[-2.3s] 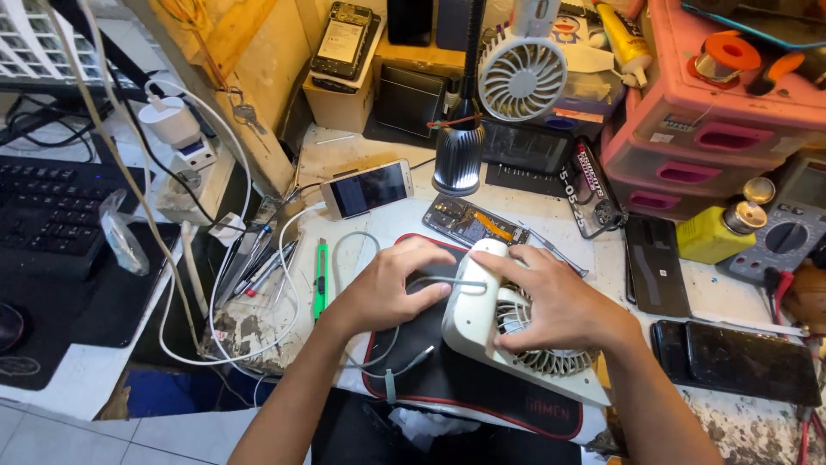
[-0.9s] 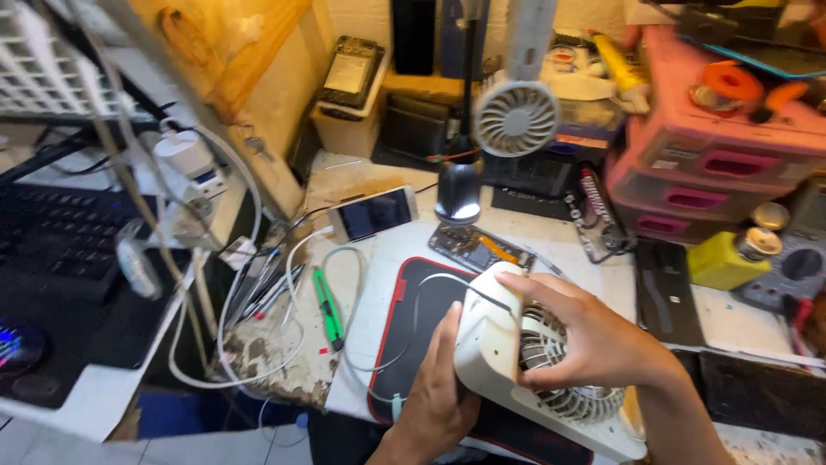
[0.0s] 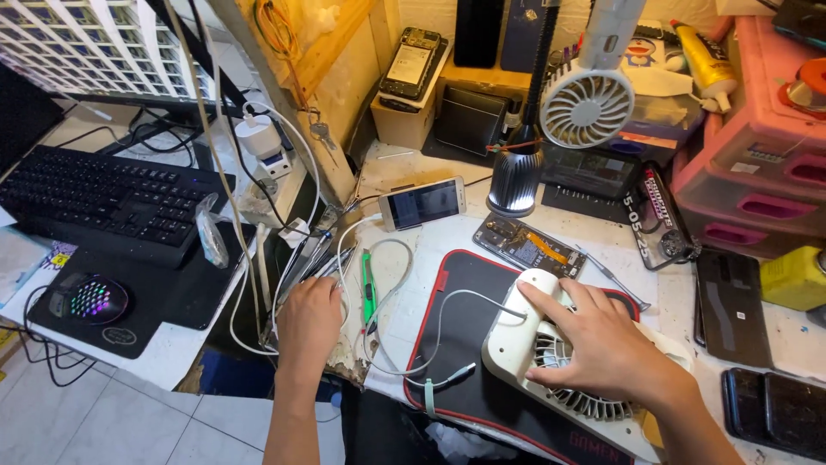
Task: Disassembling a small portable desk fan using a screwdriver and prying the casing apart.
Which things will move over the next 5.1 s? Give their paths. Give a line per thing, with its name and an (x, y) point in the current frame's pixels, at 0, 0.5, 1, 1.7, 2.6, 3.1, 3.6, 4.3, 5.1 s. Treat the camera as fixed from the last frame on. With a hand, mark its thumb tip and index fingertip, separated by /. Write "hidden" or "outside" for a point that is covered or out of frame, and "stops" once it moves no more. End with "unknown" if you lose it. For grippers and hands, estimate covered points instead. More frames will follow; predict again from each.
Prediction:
white desk fan body with cable: (558, 362) (567, 359) (578, 361) (593, 360) stops
flat metal pry tool: (314, 265) (313, 307) (412, 402) (534, 416) (546, 438) (530, 421) (522, 419) (498, 386) (489, 371)
left hand: (338, 291)/(334, 283) (295, 324)/(292, 329) (370, 415)/(388, 405) (498, 451)/(501, 429) (522, 451)/(519, 454) (500, 443)/(503, 433) (502, 438)/(488, 442) (479, 412)/(484, 403) (478, 397)/(474, 387)
right hand: (527, 376)/(520, 285) (565, 435)/(530, 301) (562, 387)/(538, 269) (566, 348)/(543, 272) (560, 373)/(539, 279) (560, 365)/(541, 276) (562, 368)/(542, 277) (574, 361)/(546, 275) (572, 367)/(547, 275)

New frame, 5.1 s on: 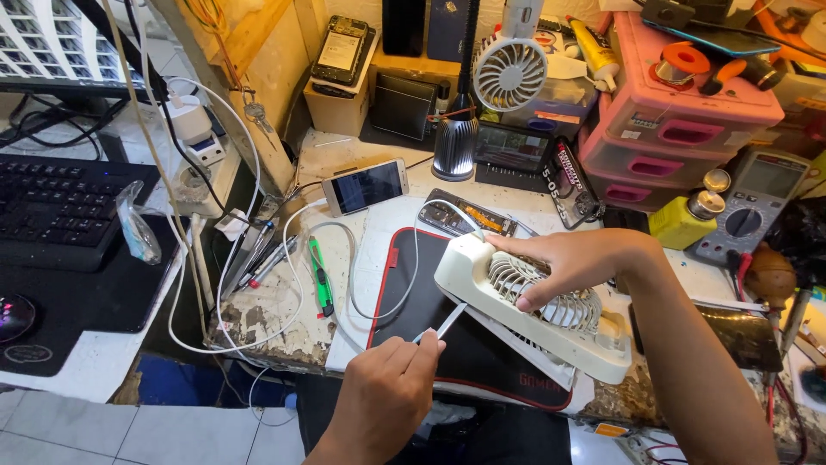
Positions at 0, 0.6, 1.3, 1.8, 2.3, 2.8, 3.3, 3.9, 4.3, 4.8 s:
white desk fan body with cable: (532, 305) (536, 278) (532, 281) (520, 280) (519, 288) (515, 277) (529, 291) (530, 298) (522, 290) (533, 281)
white fan grille cover: (532, 351) (533, 316) (525, 326) (521, 324) (531, 335) (525, 323) (512, 369) stops
flat metal pry tool: (448, 322) (430, 288) (432, 304) (431, 303) (431, 299) (434, 296) (437, 309) (408, 326) (356, 283) (394, 338)
left hand: (440, 347)/(435, 338) (381, 295)/(401, 295) (366, 328)/(397, 317) (382, 334)/(398, 350) (384, 323)/(396, 341) (396, 308)/(400, 311) (386, 324)/(394, 339) (370, 338)/(359, 343) (336, 301)/(327, 284) (473, 306)/(490, 278)
right hand: (517, 305)/(487, 236) (502, 262)/(477, 232) (453, 277)/(492, 241) (435, 277)/(474, 246) (436, 284)/(474, 245) (436, 282)/(471, 243) (452, 292)/(477, 255) (454, 298)/(483, 254) (452, 293)/(481, 242) (458, 250)/(506, 243)

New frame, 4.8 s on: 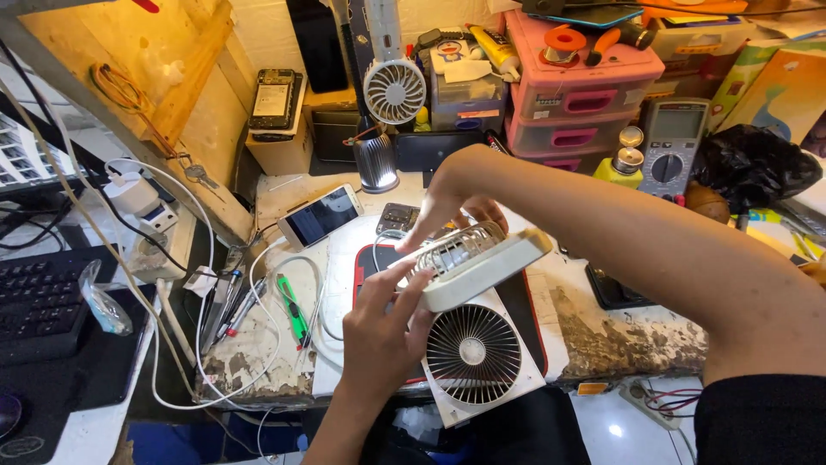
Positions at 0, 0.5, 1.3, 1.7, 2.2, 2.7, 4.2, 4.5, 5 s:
white desk fan body with cable: (471, 265) (432, 241) (429, 238) (423, 232) (417, 233) (415, 235) (387, 278) (390, 267) (380, 255)
white fan grille cover: (471, 351) (471, 351) (471, 351) (481, 339) (487, 342) (520, 347) (566, 352) (561, 343) (621, 337)
left hand: (421, 300)/(427, 271) (394, 269)/(387, 254) (389, 262)/(380, 256) (384, 259)/(376, 259) (378, 261)/(368, 248) (370, 257)/(362, 255) (323, 315)/(333, 319) (329, 296)/(335, 297) (330, 290)/(325, 285)
right hand: (396, 253)/(449, 238) (569, 356)/(580, 376) (493, 414)/(482, 429) (493, 392)/(479, 418) (504, 388)/(495, 389) (548, 393)/(538, 383) (613, 398)/(616, 362) (608, 391)/(611, 360) (668, 391)/(673, 354)

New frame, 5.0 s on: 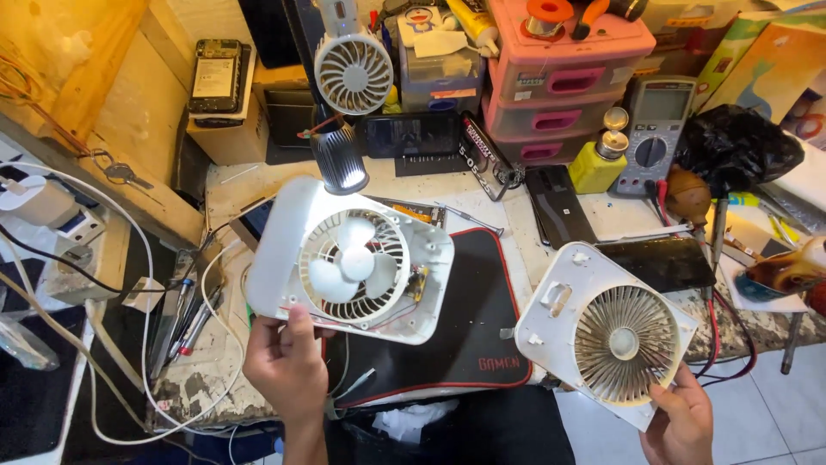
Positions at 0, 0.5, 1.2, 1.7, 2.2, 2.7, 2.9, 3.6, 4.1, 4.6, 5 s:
white desk fan body with cable: (352, 262) (346, 307) (422, 285) (414, 274) stops
white fan grille cover: (612, 337) (622, 322) (607, 328) (605, 329) (582, 344) (543, 348) (582, 331) (586, 303) (578, 307) stops
small translucent scrap: (507, 333) (519, 307) (500, 319) (506, 334) (487, 380) (482, 364) (470, 370) hidden hidden hidden hidden
left hand: (297, 307)/(291, 299) (313, 372)/(307, 378) (374, 325)/(363, 308) (369, 322)/(324, 288) (480, 375)/(487, 379) (473, 365)/(481, 370) (471, 366)/(478, 377) (469, 328)/(471, 349) (474, 324)/(475, 325) (474, 333)/(477, 319) (473, 332)/(478, 327)
right hand: (654, 384)/(657, 345) (660, 373)/(666, 333) (644, 378)/(649, 333) (641, 381)/(636, 333) (625, 389)/(620, 340) (587, 391)/(561, 356) (585, 388)/(554, 360) (625, 360)/(619, 313) stops

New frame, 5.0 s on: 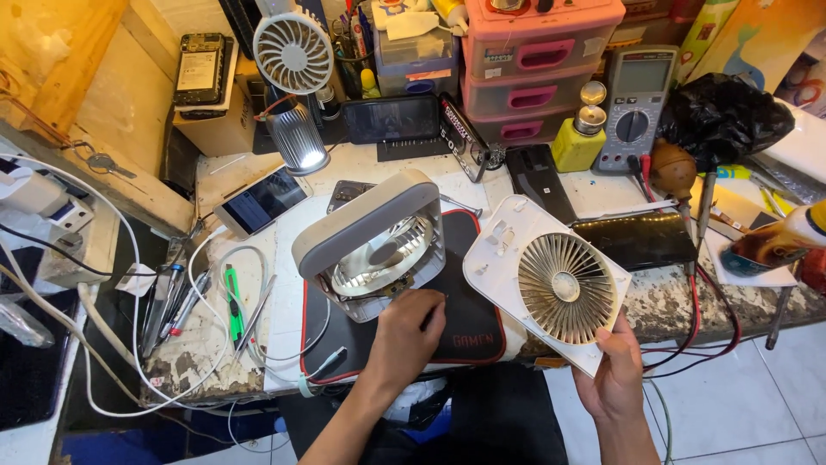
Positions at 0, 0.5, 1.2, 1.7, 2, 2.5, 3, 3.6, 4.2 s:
white fan grille cover: (552, 283) (548, 282) (547, 283) (541, 283) stops
left hand: (442, 305)/(448, 301) (378, 336)/(391, 336) (373, 404)/(387, 405) (386, 387)/(396, 385) (387, 384)/(390, 382) (384, 406)/(398, 396) (445, 360)/(433, 320) (395, 408)/(397, 386) (360, 386)/(354, 368)
right hand: (597, 332)/(595, 285) (589, 328)/(587, 283) (585, 330)/(587, 283) (584, 327)/(584, 278) (583, 325)/(586, 284) (583, 329)/(587, 277) (582, 330)/(587, 282) stops

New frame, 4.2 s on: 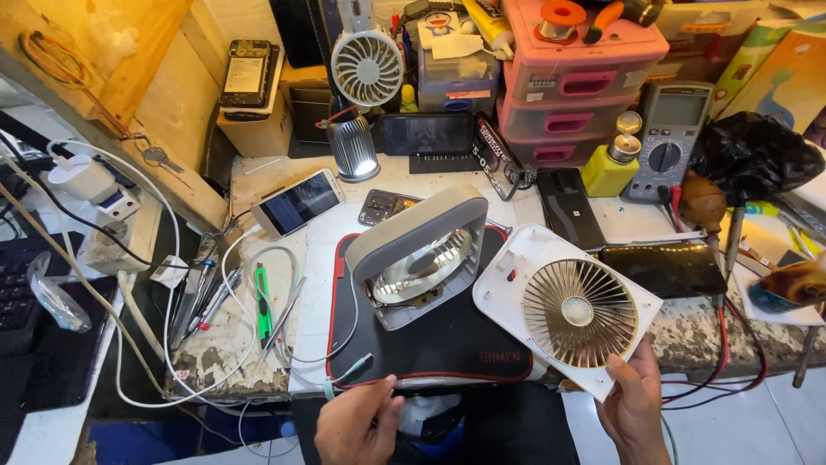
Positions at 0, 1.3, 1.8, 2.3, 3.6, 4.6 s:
white desk fan body with cable: (417, 258) (503, 351) (506, 368) (505, 373) (443, 344) (457, 330)
white fan grille cover: (569, 309) (560, 284) (558, 286) (556, 286) (588, 287) (621, 261)
left hand: (396, 399)/(390, 380) (508, 446)/(522, 429) (518, 464)/(529, 454) (520, 460)/(518, 456) (373, 408)/(366, 389) (431, 413)/(429, 408)
right hand: (609, 356)/(622, 311) (595, 332)/(606, 336) (596, 328)/(604, 334) (595, 328)/(604, 334) (660, 316)/(661, 315) (690, 324)/(680, 319)

